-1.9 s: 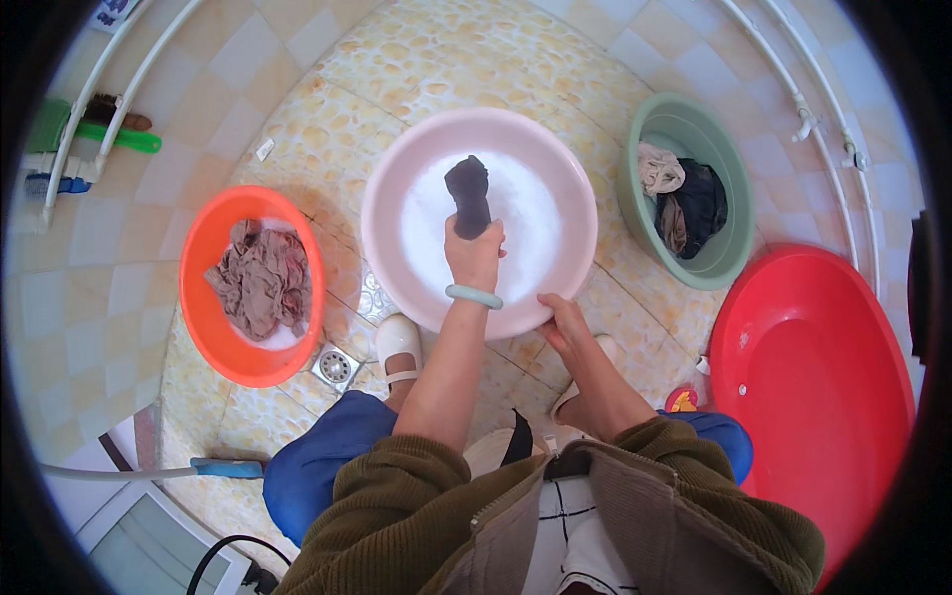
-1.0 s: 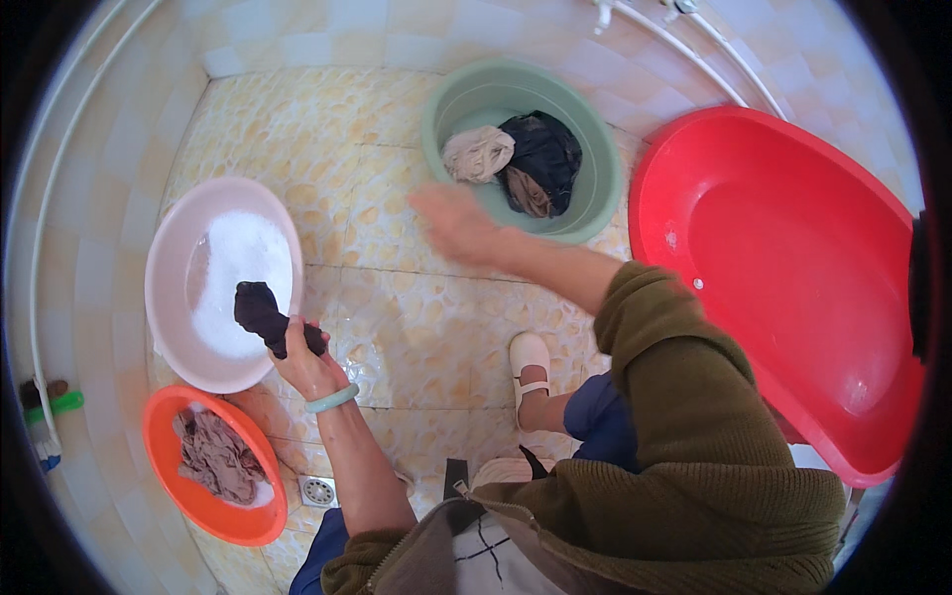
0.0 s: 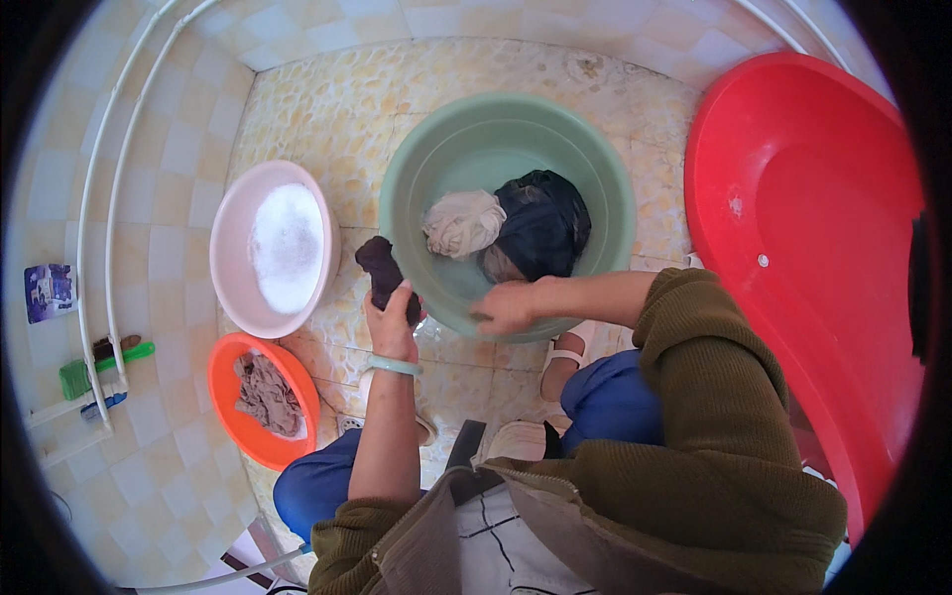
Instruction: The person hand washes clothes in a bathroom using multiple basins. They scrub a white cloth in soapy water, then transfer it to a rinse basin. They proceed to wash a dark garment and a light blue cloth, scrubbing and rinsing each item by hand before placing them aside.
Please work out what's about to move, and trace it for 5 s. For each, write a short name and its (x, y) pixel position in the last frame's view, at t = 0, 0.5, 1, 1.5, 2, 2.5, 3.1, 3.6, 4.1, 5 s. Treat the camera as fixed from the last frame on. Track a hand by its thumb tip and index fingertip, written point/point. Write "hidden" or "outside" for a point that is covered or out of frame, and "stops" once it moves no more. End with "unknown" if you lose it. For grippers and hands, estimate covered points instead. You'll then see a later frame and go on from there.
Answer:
dark purple garment: (385, 274) (424, 237) (468, 252) (482, 247) (467, 238) (454, 234) (461, 243) (455, 259) (437, 232) (453, 257)
left hand: (408, 282)/(394, 277) (448, 274)/(415, 240) (401, 255)/(403, 252) (432, 257)/(433, 249) (461, 262)/(453, 260) (451, 263)/(448, 263) (452, 251)/(457, 254) (443, 236)/(466, 234) (438, 232)/(424, 228) (445, 233)/(467, 231)
right hand: (491, 326)/(482, 310) (473, 226)/(472, 215) (470, 238)/(468, 230) (484, 229)/(485, 223) (475, 221)/(469, 217) (488, 282)/(474, 259) (507, 279)/(486, 261) (447, 279)/(445, 266) (479, 269)/(474, 247) (468, 330)/(448, 321)

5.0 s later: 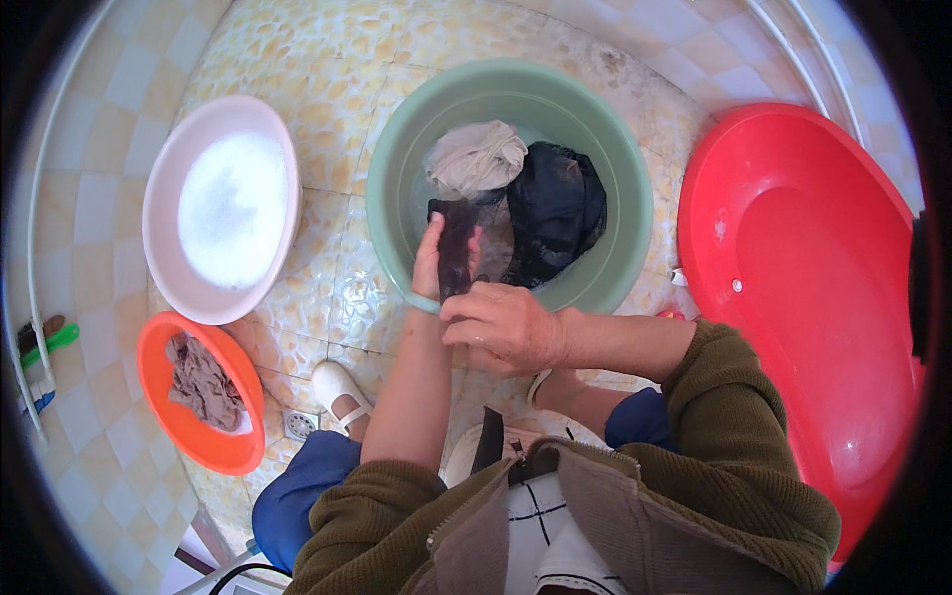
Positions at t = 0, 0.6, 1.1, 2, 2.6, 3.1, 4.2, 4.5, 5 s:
dark purple garment: (454, 248) (455, 228) (439, 215) (438, 192) (455, 229) (459, 190) (513, 220) (489, 234) (524, 230)
left hand: (438, 214)/(461, 215) (452, 226)/(441, 208) (422, 201)/(407, 190) (402, 229)/(371, 195) (404, 234)/(367, 198) (450, 223)/(495, 212) (540, 232)/(542, 248) (524, 239)/(512, 230) (490, 224)/(575, 218)
right hand: (475, 344)/(457, 335) (477, 197)/(480, 194) (451, 272)/(439, 237) (471, 217)/(464, 197) (474, 266)/(474, 251) (496, 229)/(492, 208) (489, 177)/(473, 171) (471, 199)/(464, 195) (570, 175)/(493, 167)

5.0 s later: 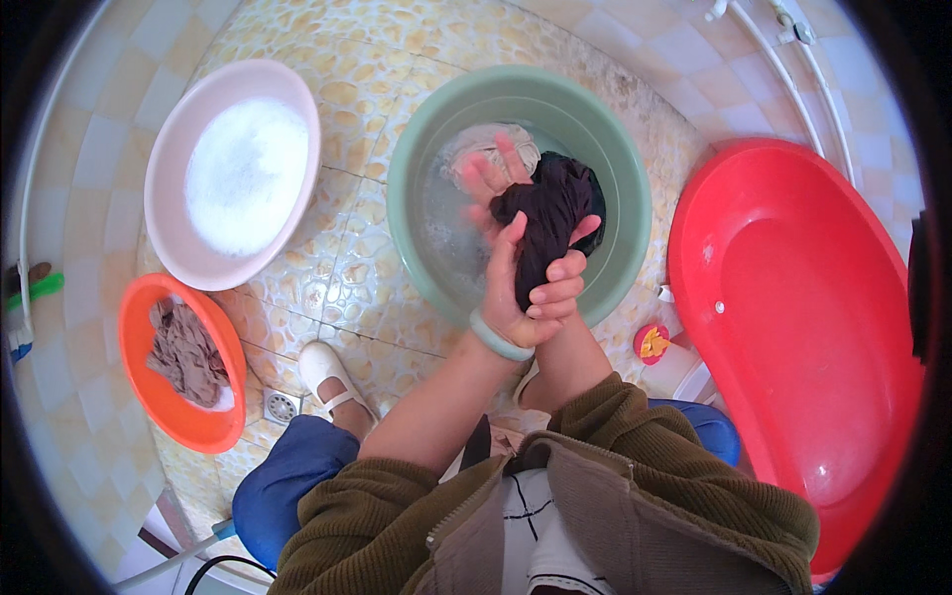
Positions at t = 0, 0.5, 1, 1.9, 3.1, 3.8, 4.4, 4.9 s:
dark purple garment: (546, 223) (535, 212) (549, 217) (586, 231) hidden hidden (619, 213) (543, 193)
left hand: (518, 212)/(595, 216) (556, 223)/(559, 236) (527, 233)/(516, 231) (572, 204)/(640, 227) (570, 215)/(549, 208) (582, 189)/(569, 182) (592, 253)/(585, 181) (472, 178)/(524, 156)
right hand: (589, 179)/(524, 162) (529, 166)/(519, 170) (477, 198)/(477, 195) (686, 187)/(610, 161) (535, 135)/(524, 158) (551, 134)/(544, 118) (655, 186)/(608, 173) (716, 184)/(684, 84)

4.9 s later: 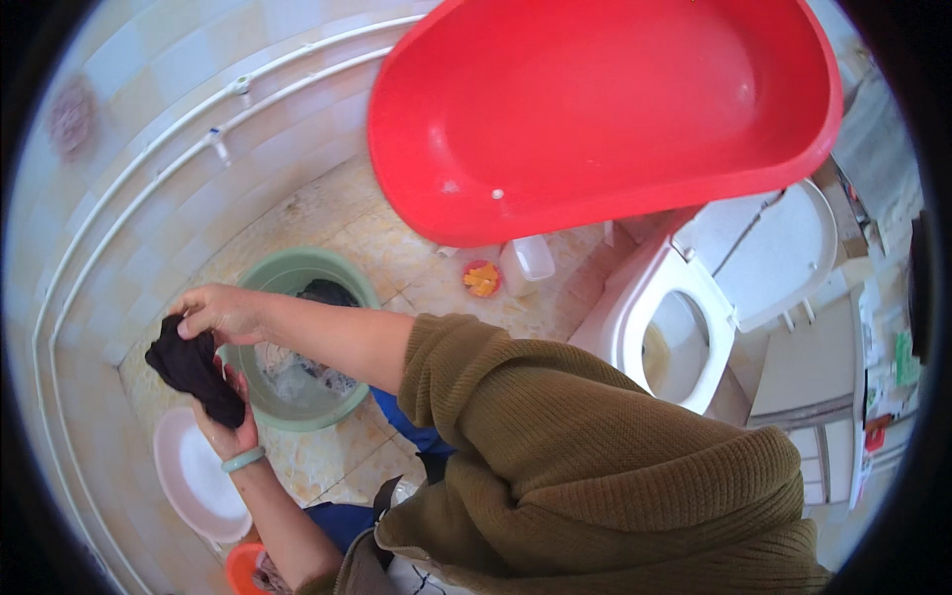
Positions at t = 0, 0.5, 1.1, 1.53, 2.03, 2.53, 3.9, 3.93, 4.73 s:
dark purple garment: (193, 369) (209, 341) (319, 266) (415, 168) (594, 245) (625, 309) hidden hidden hidden
off-white cloth: (272, 361) (272, 361) (272, 361) (272, 361) (272, 361) (272, 361) (268, 332) (268, 335) (255, 319)
left hand: (190, 382)/(202, 357) (205, 357)/(215, 343) (223, 359)/(231, 352) (238, 357)/(244, 347) (252, 356)/(255, 345) (260, 361)/(261, 351) (282, 392)/(286, 385) stops
right hand: (184, 326)/(170, 313) (219, 336)/(210, 302) (300, 219)/(288, 189) (440, 132)/(436, 120) (641, 204)/(639, 187) (674, 286)/(675, 280) (293, 354)/(283, 346) (294, 359)/(283, 351) (262, 288)/(263, 284)

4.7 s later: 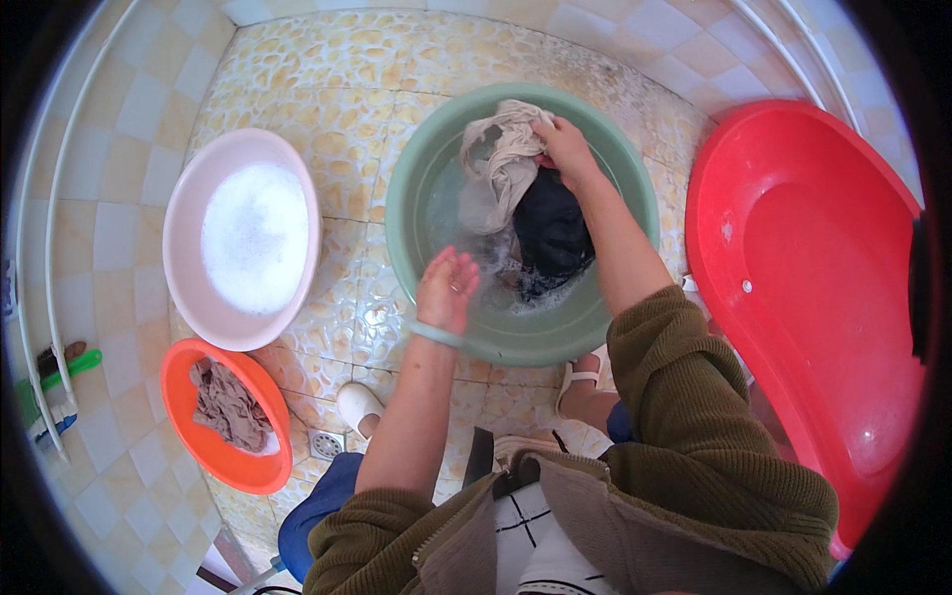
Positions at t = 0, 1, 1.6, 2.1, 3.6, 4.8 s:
off-white cloth: (503, 159) (469, 195) (471, 209) (458, 208) (470, 248) (488, 236)
left hand: (448, 258)/(451, 248) (458, 261)/(441, 253) (467, 261)/(456, 251) (432, 240)/(448, 251) (457, 273)/(462, 282) (463, 229)/(461, 210)
right hand: (532, 129)/(531, 123) (491, 161)/(491, 146) (473, 189)/(484, 161) (476, 224)/(478, 199) (470, 219)/(469, 213) (514, 214)/(487, 222)

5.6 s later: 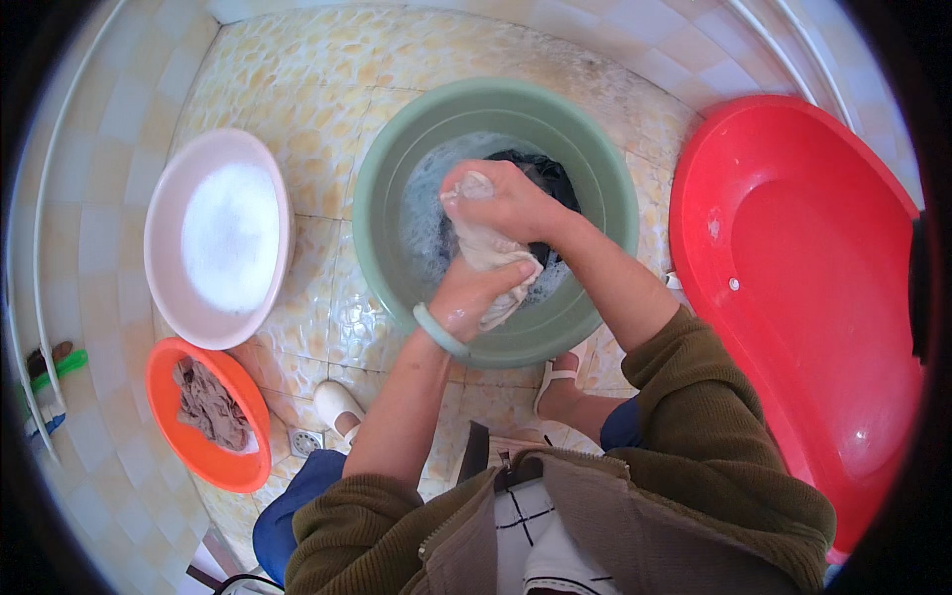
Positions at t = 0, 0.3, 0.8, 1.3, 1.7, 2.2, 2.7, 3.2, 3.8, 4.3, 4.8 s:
off-white cloth: (488, 248) (474, 252) (495, 221) (531, 314) (487, 243) (508, 212) (522, 191) (531, 126) hidden outside hidden
left hand: (522, 263)/(522, 237) (516, 256)/(500, 236) (509, 250)/(525, 240) (473, 360)/(575, 299) (574, 303)/(554, 284) (559, 252)/(517, 216) (554, 229)/(529, 197) (534, 173)/(477, 123) (421, 186)/(433, 188) (416, 198)/(421, 200) (395, 189)/(398, 192)
right hand: (453, 208)/(448, 200) (438, 223)/(448, 211) (521, 108)/(472, 121) (665, 261)/(564, 179) (459, 200)/(451, 164) (543, 167)/(543, 149) (565, 146)/(550, 122) (585, 100)/(545, 76) unknown

